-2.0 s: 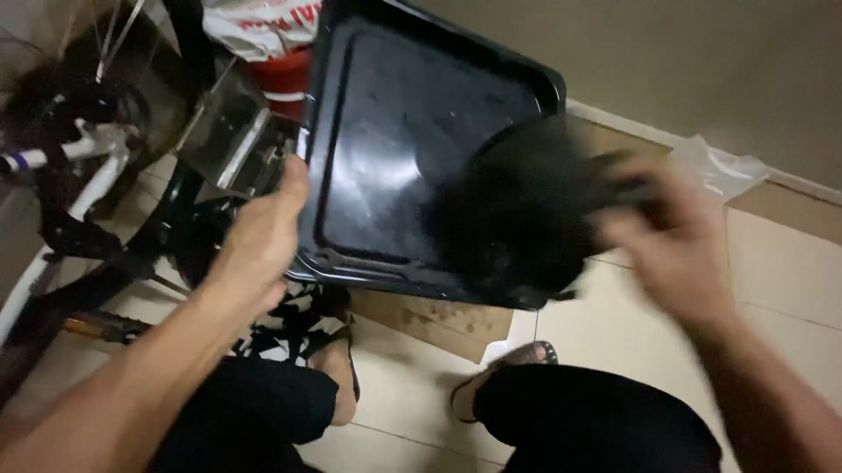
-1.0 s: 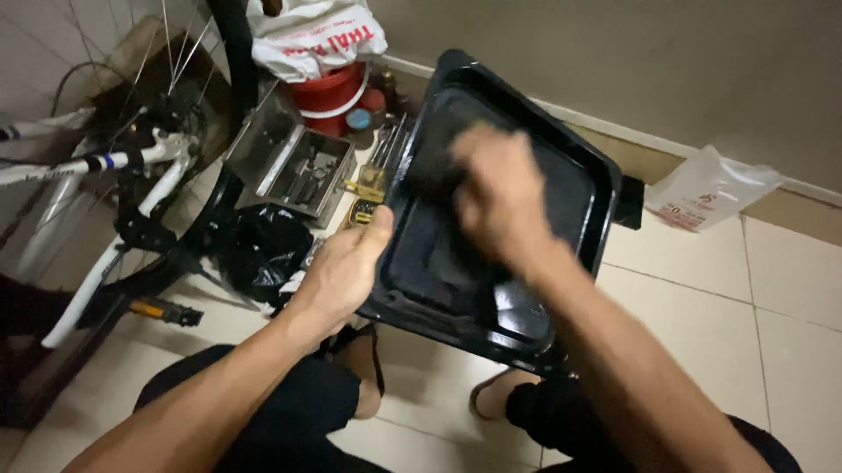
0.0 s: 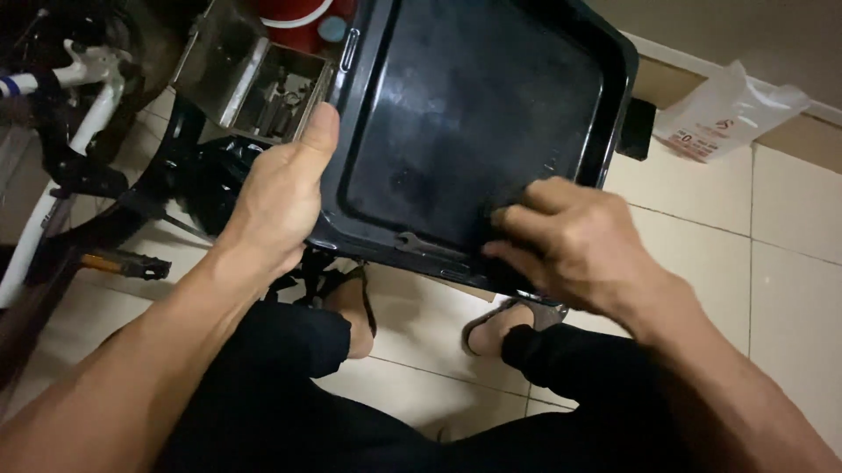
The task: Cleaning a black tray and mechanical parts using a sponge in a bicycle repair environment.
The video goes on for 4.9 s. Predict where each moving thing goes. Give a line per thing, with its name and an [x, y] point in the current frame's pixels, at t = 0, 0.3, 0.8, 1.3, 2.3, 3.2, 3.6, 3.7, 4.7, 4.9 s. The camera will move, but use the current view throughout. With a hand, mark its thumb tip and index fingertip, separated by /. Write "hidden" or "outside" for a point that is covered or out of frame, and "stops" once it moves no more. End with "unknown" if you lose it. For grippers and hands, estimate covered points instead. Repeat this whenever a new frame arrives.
black baking tray: [471, 131] [457, 134] [434, 144] [415, 165] [349, 139] [439, 142] [441, 174] [444, 167] [419, 123] [408, 124]
dark cleaning cloth: [507, 250] [490, 237] [466, 242] [490, 269] [534, 185] [338, 214] [431, 59] [406, 86] [370, 233] [360, 240]
small open-end wrench: [432, 246] [432, 246] [431, 209] hidden hidden hidden hidden hidden hidden hidden
left hand: [324, 109]/[300, 184] [331, 118]/[314, 190] [327, 127]/[343, 197] [310, 146]/[333, 208] [231, 132]/[241, 178] [292, 131]/[323, 203] [328, 166]/[333, 232] [322, 158]/[340, 224] [328, 152]/[324, 192] [305, 151]/[313, 192]
right hand: [490, 248]/[502, 225] [460, 244]/[480, 239] [451, 254]/[466, 241] [457, 237]/[460, 223] [559, 160]/[567, 158] [365, 288]/[324, 231] [447, 107]/[436, 24] [418, 117]/[414, 56] [401, 262]/[350, 221] [399, 272]/[355, 231]

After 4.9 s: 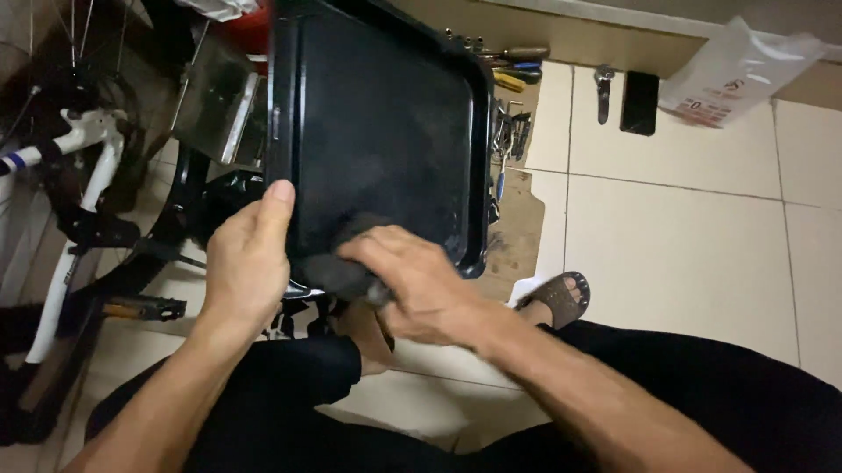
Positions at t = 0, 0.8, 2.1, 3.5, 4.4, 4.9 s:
black baking tray: [379, 145] [403, 130] [383, 199] [371, 203] [370, 197] [351, 139]
dark cleaning cloth: [345, 265] [526, 233] [320, 118] [375, 148] [345, 182] [438, 265]
left hand: [278, 188]/[297, 223] [287, 224]/[306, 203] [180, 135]/[251, 207] [179, 127]/[267, 160] [165, 110]/[263, 129] [78, 104]/[198, 96]
right hand: [388, 292]/[337, 258] [506, 230]/[508, 217] [302, 170]/[295, 112] [309, 137]/[306, 115] [266, 199]/[250, 175] [402, 329]/[380, 323]

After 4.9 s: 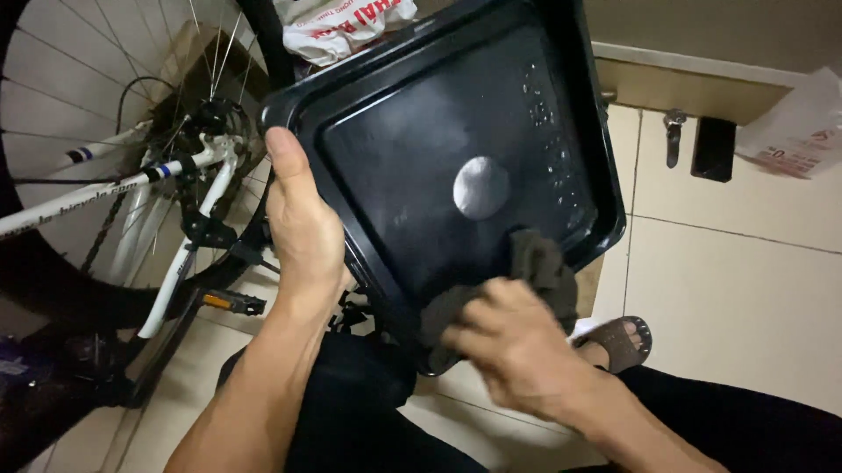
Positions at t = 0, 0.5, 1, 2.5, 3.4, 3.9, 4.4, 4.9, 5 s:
black baking tray: [447, 171] [474, 170] [518, 203] [477, 243] [461, 211] [486, 248] [427, 179] [423, 175] [414, 171]
dark cleaning cloth: [507, 289] [493, 358] [647, 348] [490, 128] [482, 263] [446, 135] [432, 266] [468, 284] [541, 288]
left hand: [268, 136]/[328, 131] [313, 157]/[358, 138] [382, 166]/[431, 182] [367, 185]/[400, 225] [339, 152]/[356, 223] [390, 170]/[385, 232] [306, 137]/[370, 168] [305, 153]/[347, 200] [286, 151]/[348, 144]
right hand: [469, 345]/[448, 336] [512, 274]/[509, 263] [611, 247]/[616, 225] [488, 160]/[477, 120] [422, 324]/[395, 297] [453, 158]/[429, 115] [453, 311]/[413, 268] [492, 333]/[444, 299] [542, 263]/[553, 253]

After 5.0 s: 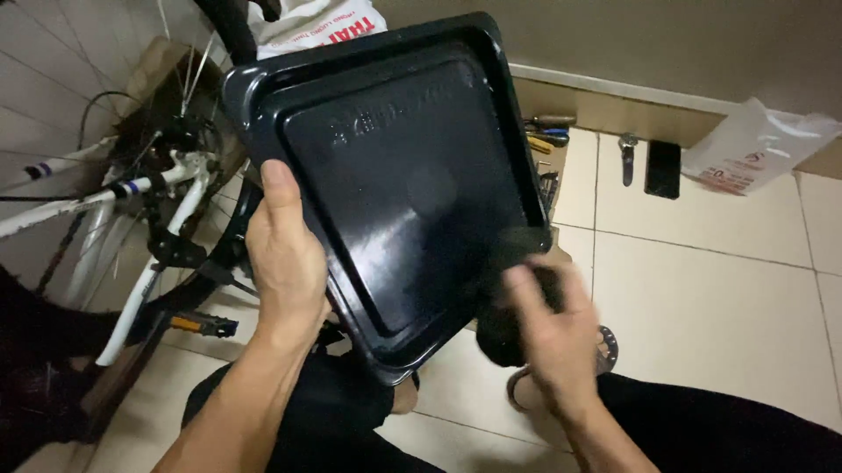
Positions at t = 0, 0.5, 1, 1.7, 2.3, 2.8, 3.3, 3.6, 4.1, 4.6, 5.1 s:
black baking tray: [392, 191] [439, 188] [488, 237] [460, 259] [444, 256] [456, 224] [485, 206] [418, 207] [456, 232] [453, 219] [442, 220]
dark cleaning cloth: [513, 300] hidden hidden [528, 157] [491, 186] [550, 296] [502, 268] [561, 271] [470, 157] [502, 151] [542, 152]
left hand: [267, 171]/[327, 165] [351, 174]/[367, 204] [375, 194]/[404, 215] [375, 211]/[383, 246] [382, 218]/[383, 256] [418, 261]/[397, 252] [408, 252]/[403, 232] [363, 216]/[333, 245] [400, 229]/[395, 235] [399, 223]/[399, 231] [380, 219]/[380, 225]
right hand: [514, 276]/[523, 266] [503, 265]/[511, 254] [584, 240]/[584, 231] [423, 169]/[439, 131] [474, 206]/[513, 172] [574, 254]/[569, 248] [542, 250]/[527, 240] [574, 255]/[573, 248] [480, 180]/[465, 138] [498, 175]/[499, 123] [537, 189]/[535, 140]

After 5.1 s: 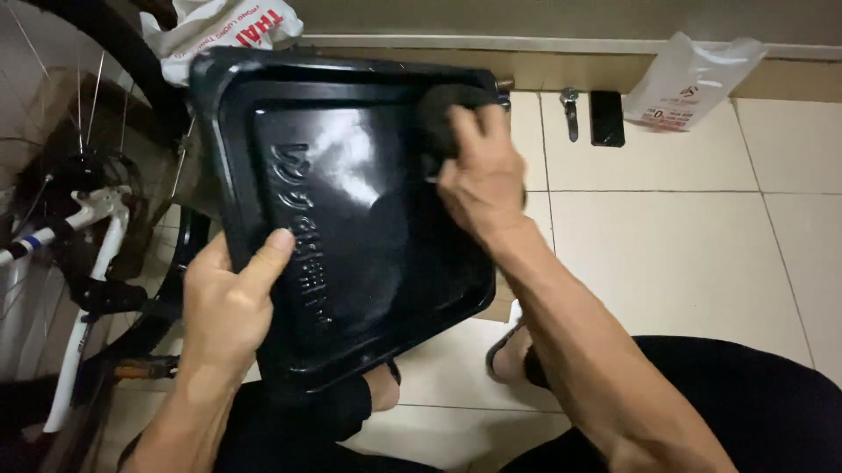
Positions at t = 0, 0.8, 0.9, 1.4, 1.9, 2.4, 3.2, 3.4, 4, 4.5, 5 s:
black baking tray: [355, 217] [357, 185] [355, 185] [374, 228] [376, 239] [336, 184] [369, 196] [369, 191] [403, 223] [383, 210] [277, 152]
dark cleaning cloth: [454, 125] [477, 125] [466, 110] [369, 207] [427, 107] [559, 177] [513, 255] [551, 214] [575, 85] [553, 177] [462, 297]
left hand: [284, 228]/[287, 234] [306, 243]/[306, 233] [301, 243]/[306, 235] [283, 221]/[305, 230] [317, 249]/[313, 256] [245, 203]/[255, 208] [280, 210]/[285, 210] [258, 198]/[273, 189] [283, 218]/[295, 242] [272, 195]/[285, 214] [160, 141]/[197, 186]
right hand: [457, 165]/[442, 114] [482, 124]/[486, 107] [481, 100]/[488, 83] [343, 251]/[300, 211] [450, 149]/[427, 90] [529, 143]/[531, 124] [496, 238]/[521, 206] [522, 215]/[549, 182] [569, 127]/[576, 73] [537, 175]/[575, 147] [501, 266]/[464, 249]

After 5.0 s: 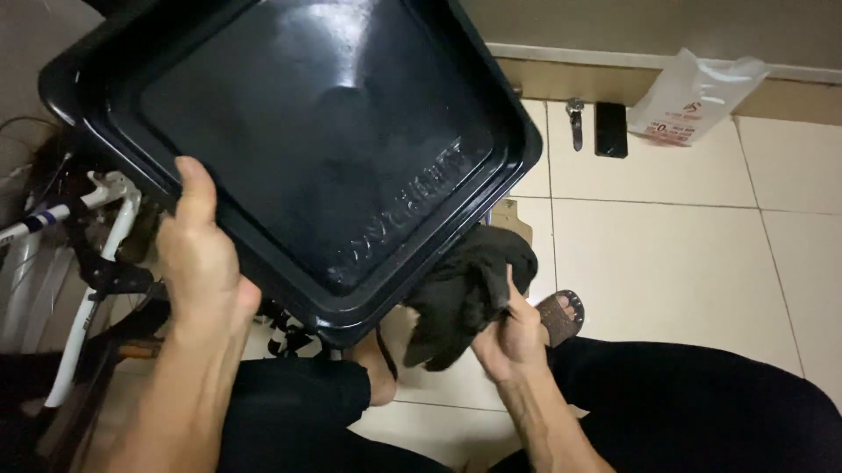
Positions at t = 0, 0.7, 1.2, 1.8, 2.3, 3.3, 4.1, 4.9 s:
black baking tray: [303, 138] [458, 127] [359, 255] [402, 199] [393, 192] [370, 183] [338, 158] [378, 179]
dark cleaning cloth: [467, 292] [534, 242] [443, 315] [405, 281] [387, 234] [383, 266] [422, 255] [329, 202]
left hand: [201, 118]/[224, 167] [277, 158]/[305, 192] [319, 222]/[332, 217] [346, 260]/[337, 227] [339, 268]/[335, 230] [329, 254]/[322, 215] [294, 243]/[283, 198] [369, 270]/[363, 232]
right hand: [506, 262]/[471, 245] [479, 236]/[520, 208] [419, 347]/[432, 305] [407, 346]/[379, 244] [392, 301]/[360, 194] [379, 311]/[339, 259] [412, 295]/[410, 240] [336, 230]/[326, 195]

